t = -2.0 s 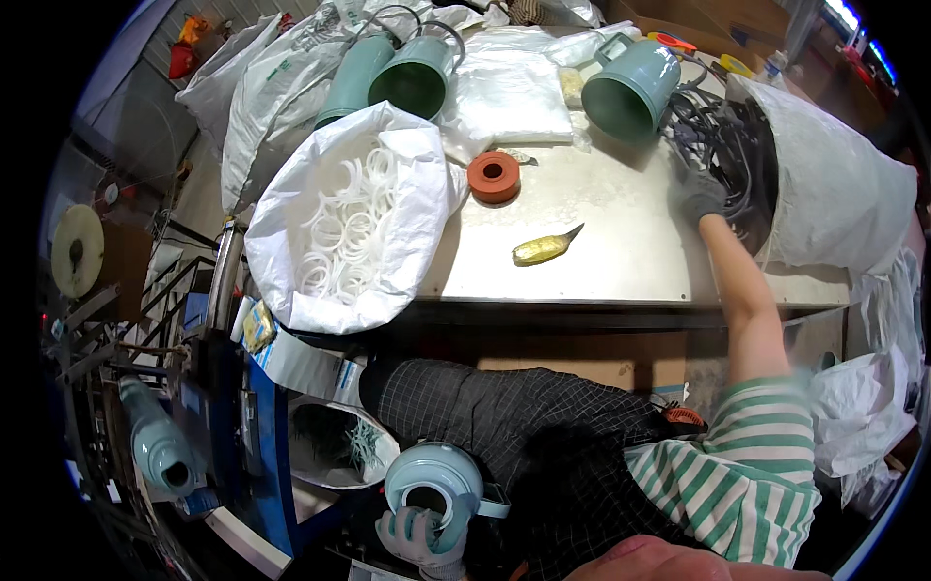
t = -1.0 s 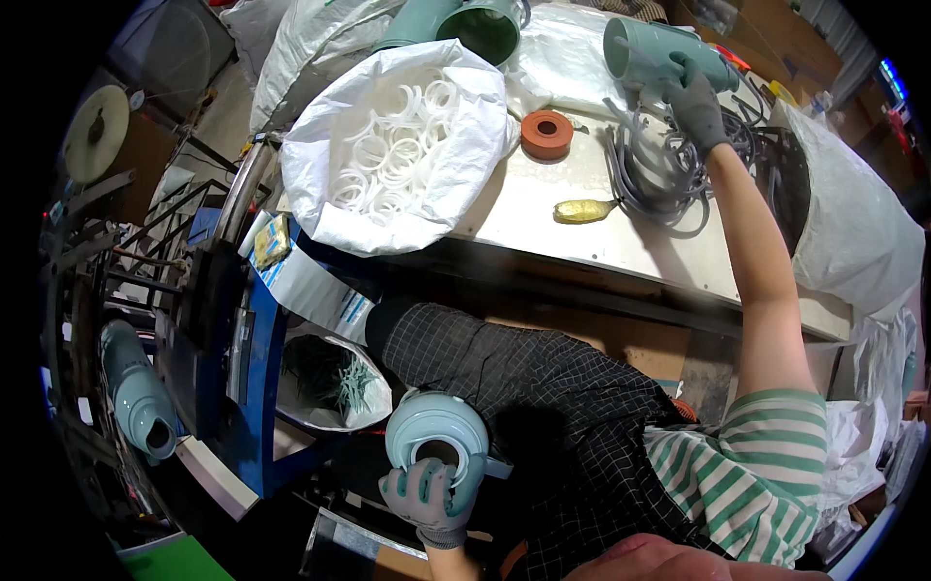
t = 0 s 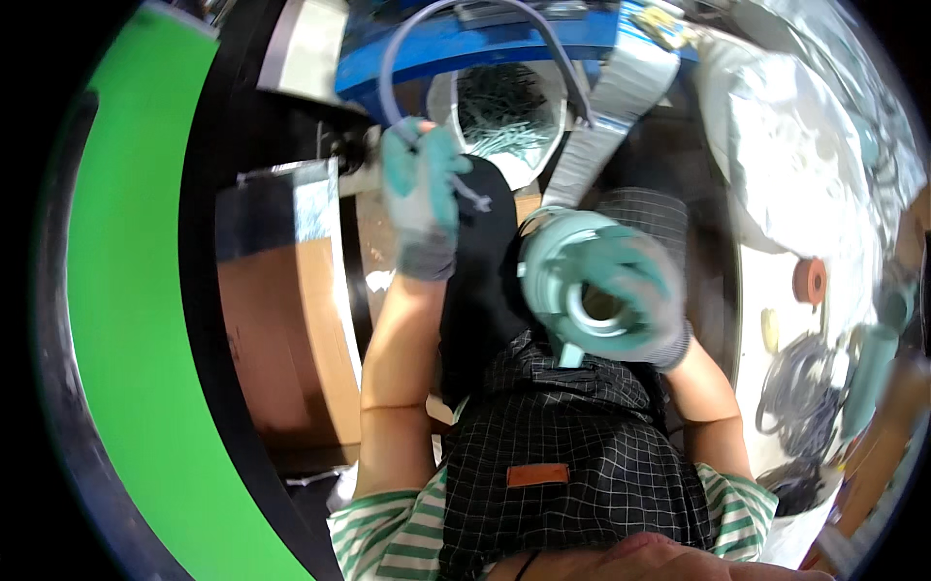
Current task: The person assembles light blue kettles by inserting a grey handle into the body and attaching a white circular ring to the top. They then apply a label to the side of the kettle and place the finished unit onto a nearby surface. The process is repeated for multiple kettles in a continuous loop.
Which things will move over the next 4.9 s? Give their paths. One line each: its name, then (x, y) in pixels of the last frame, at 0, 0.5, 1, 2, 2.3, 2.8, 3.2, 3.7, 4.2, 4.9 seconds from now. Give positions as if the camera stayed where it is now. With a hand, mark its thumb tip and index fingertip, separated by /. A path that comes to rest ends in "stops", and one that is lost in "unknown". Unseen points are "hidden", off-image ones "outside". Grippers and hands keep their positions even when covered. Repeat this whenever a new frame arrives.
light blue kettle: (582, 283) (606, 303) (586, 288) (537, 345) (550, 288) (875, 254) (868, 287) (858, 319) stops
light blue kettle: hidden hidden hidden hidden hidden hidden hidden (262, 324) (308, 290) (286, 238)
curved grey handle: (473, 6) (554, 118) (722, 493) (461, 279) (376, 141) hidden hidden hidden hidden hidden
left hand: (435, 132)/(434, 121) (540, 178)/(560, 198) (643, 452)/(634, 395) (541, 370)/(555, 298) (448, 400)/(397, 303) (519, 237)/(506, 155) (549, 235)/(553, 210) (416, 235)/(391, 225) (303, 314)/(284, 343) (310, 300)/(298, 306)
right hand: (568, 319)/(594, 272) (622, 356)/(665, 293) (657, 370)/(699, 311) (630, 291)/(627, 231) (689, 213)/(696, 182) (874, 330)/(877, 302) (837, 307)/(840, 309) (517, 312)/(502, 295) (525, 283)/(522, 280) (503, 260)/(505, 212)

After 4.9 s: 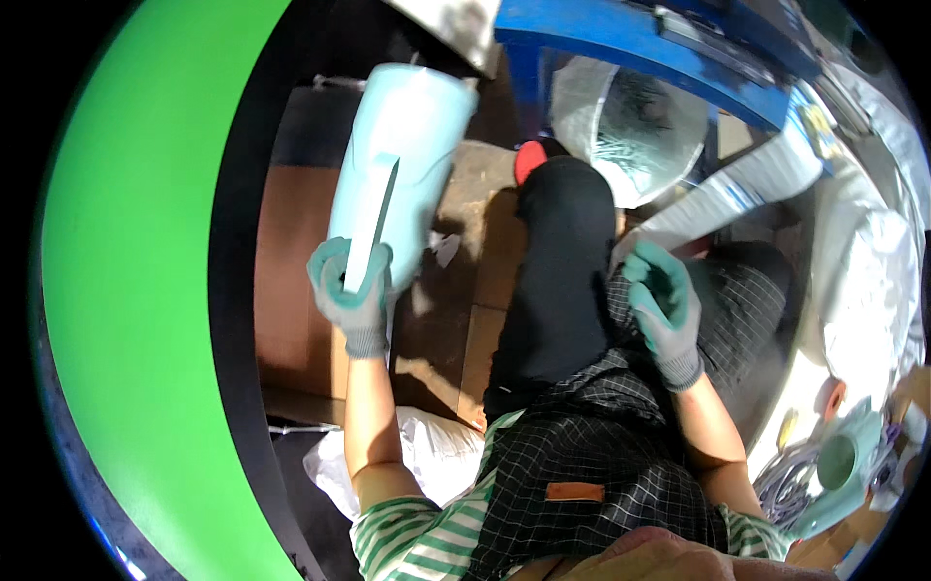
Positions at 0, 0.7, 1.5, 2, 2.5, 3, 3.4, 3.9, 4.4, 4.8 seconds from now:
light blue kettle: (396, 174) (805, 385) (770, 361) (738, 367) (827, 274) (754, 371) (759, 372) (764, 349) (706, 323) (708, 311)
white plastic ring: hidden hidden hidden hidden hidden hidden hidden (725, 349) (682, 317) (679, 308)
left hand: (380, 252)/(360, 253) (701, 356)/(732, 310) (686, 395)/(715, 360) (667, 417)/(692, 393) (722, 329)/(790, 242) (687, 414)/(745, 326) (712, 410)/(764, 341) (728, 371)/(789, 347) (685, 359)/(687, 322) (692, 344)/(710, 289)
right hand: (629, 296)/(646, 247) (708, 385)/(722, 349) (682, 355)/(719, 303) (679, 406)/(709, 332) (732, 289)/(784, 224) (841, 324)/(841, 320) (862, 301)/(866, 303) (763, 376)/(767, 362) (703, 382)/(720, 349) (691, 368)/(708, 355)

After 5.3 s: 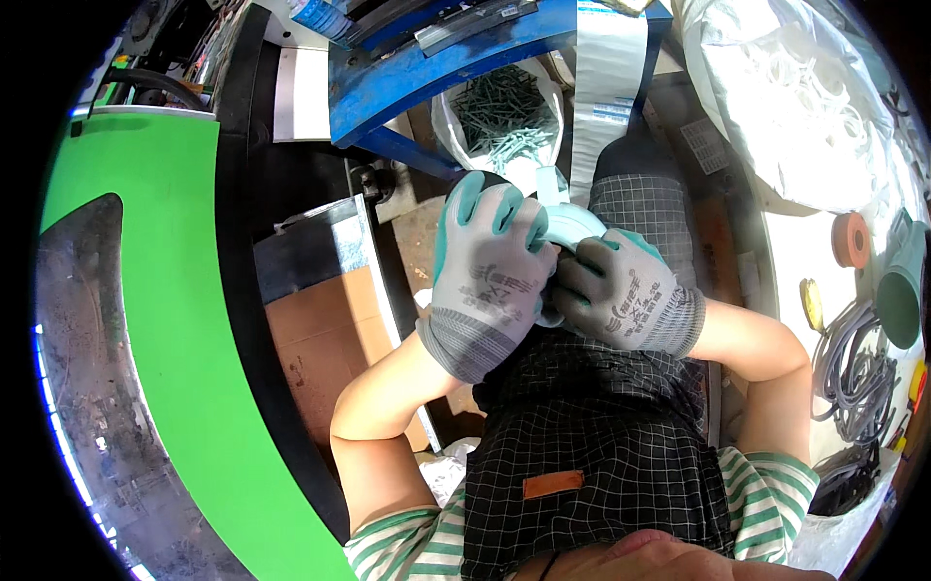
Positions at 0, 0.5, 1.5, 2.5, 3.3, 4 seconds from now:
light blue kettle: (560, 250) (555, 269) (550, 268) (578, 267) (607, 266) outside
light blue kettle: outside outside outside outside outside (479, 49)
white plastic ring: (545, 271) (542, 284) (531, 296) hidden hidden hidden
small blue and white label: hidden hidden (626, 114) (508, 238) hidden hidden
label backing strip: (607, 94) (607, 94) (608, 55) (607, 79) stops
left hand: (532, 264)/(531, 249) (521, 263)/(524, 236) (612, 110)/(609, 98) (490, 250)/(488, 242) (523, 210)/(491, 172) (532, 217)/(506, 213)
right hand: (575, 313)/(561, 297) (608, 180)/(608, 136) (642, 115)/(636, 98) (647, 413)/(698, 292) (711, 385)/(723, 261) (864, 118)/(857, 69)

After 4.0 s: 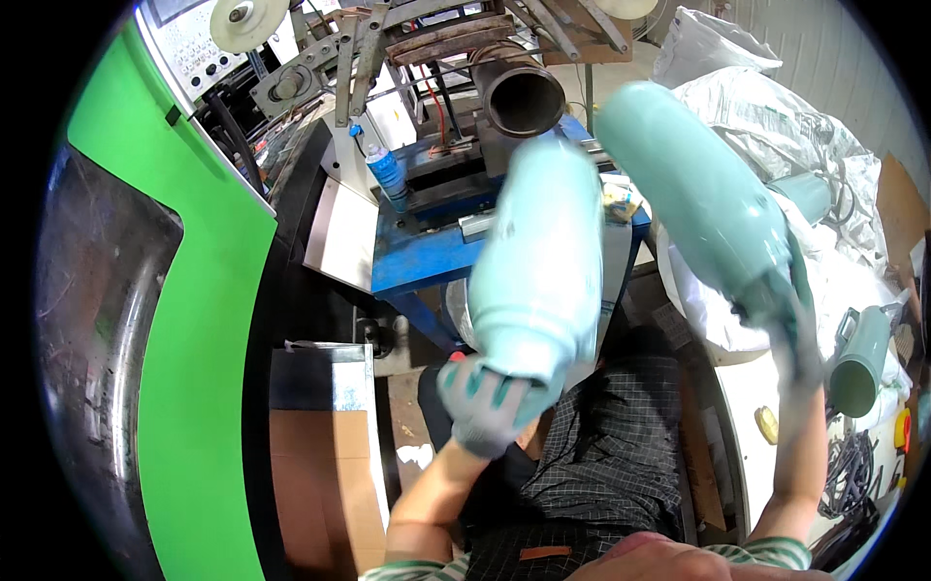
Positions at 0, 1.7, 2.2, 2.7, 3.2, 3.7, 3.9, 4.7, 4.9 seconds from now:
light blue kettle: (695, 189) (532, 116) stops
light blue kettle: (538, 261) (572, 437) (581, 430) (549, 438) (588, 453) (551, 461) (555, 464) (537, 492) (538, 464)
curved grey handle: hidden hidden (780, 344) (481, 243) (601, 295) (618, 264) (522, 304) (391, 396) (396, 324)
left hand: (547, 379)/(532, 374) (563, 476)/(549, 465) (562, 464)/(539, 419) (432, 341)/(449, 353) (518, 363)/(537, 378) (495, 432)/(502, 436) (445, 407)/(471, 429) (531, 506)/(520, 454) (490, 477)/(466, 424)
right hand: (774, 270)/(779, 230) (829, 457)/(831, 460) (799, 383)/(811, 384) (557, 486)/(559, 430) (597, 472)/(608, 426) (658, 407)/(642, 358) (600, 393)/(604, 323) (592, 431)/(587, 372) (613, 383)/(619, 330)

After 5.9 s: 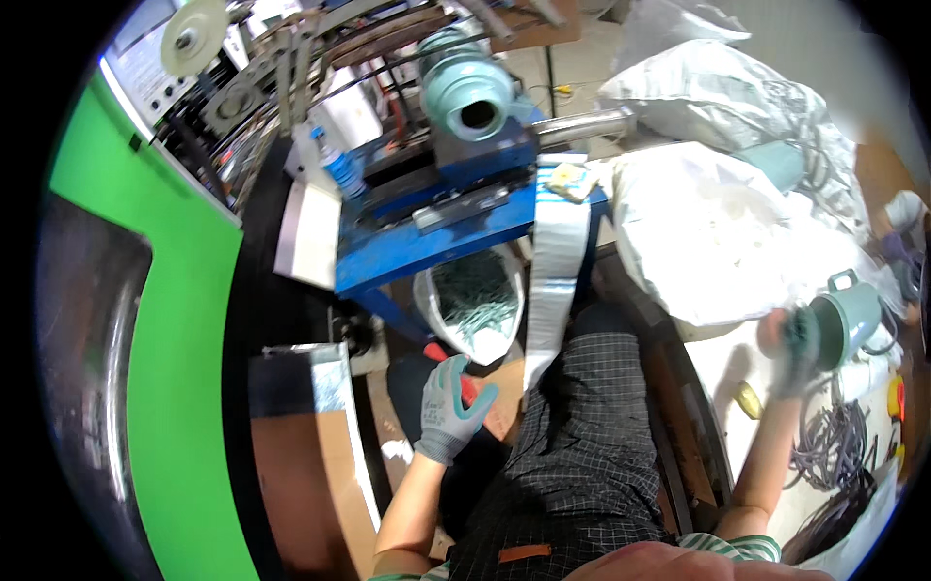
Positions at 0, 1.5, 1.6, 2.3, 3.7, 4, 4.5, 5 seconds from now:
left hand: (491, 391)/(465, 360) (529, 386)/(528, 370) (532, 385)/(531, 369) stops
right hand: (804, 305)/(800, 290) (499, 360)/(499, 350) (504, 358)/(503, 347) (512, 355)/(511, 346) (512, 358)/(510, 347) stops

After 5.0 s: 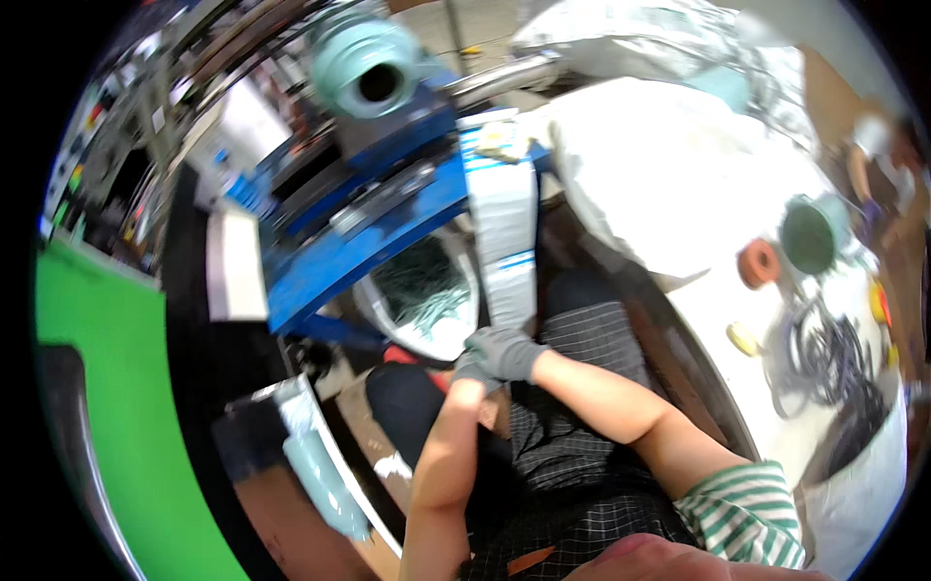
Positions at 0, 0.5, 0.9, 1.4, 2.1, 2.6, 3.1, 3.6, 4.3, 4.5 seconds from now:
light blue kettle: (326, 484) (326, 484) (326, 484) (326, 484) (326, 484) (315, 476) (329, 485) (316, 449) (493, 438) (494, 422)
left hand: (511, 362)/(509, 346) (505, 359)/(503, 345) (504, 360)/(503, 346) (507, 363)/(507, 348) (512, 363)/(509, 360) (339, 475)/(315, 494) (371, 509)/(359, 512) (376, 525)/(350, 508) (525, 453)/(488, 422) (524, 462)/(519, 438)
right hand: (483, 355)/(478, 343) (475, 361)/(471, 346) (477, 362)/(472, 347) (473, 362)/(470, 347) (473, 342)/(467, 325) (485, 351)/(478, 344) (506, 404)/(498, 395) (491, 418)/(483, 399) (495, 449)/(489, 392) (493, 447)/(486, 403)

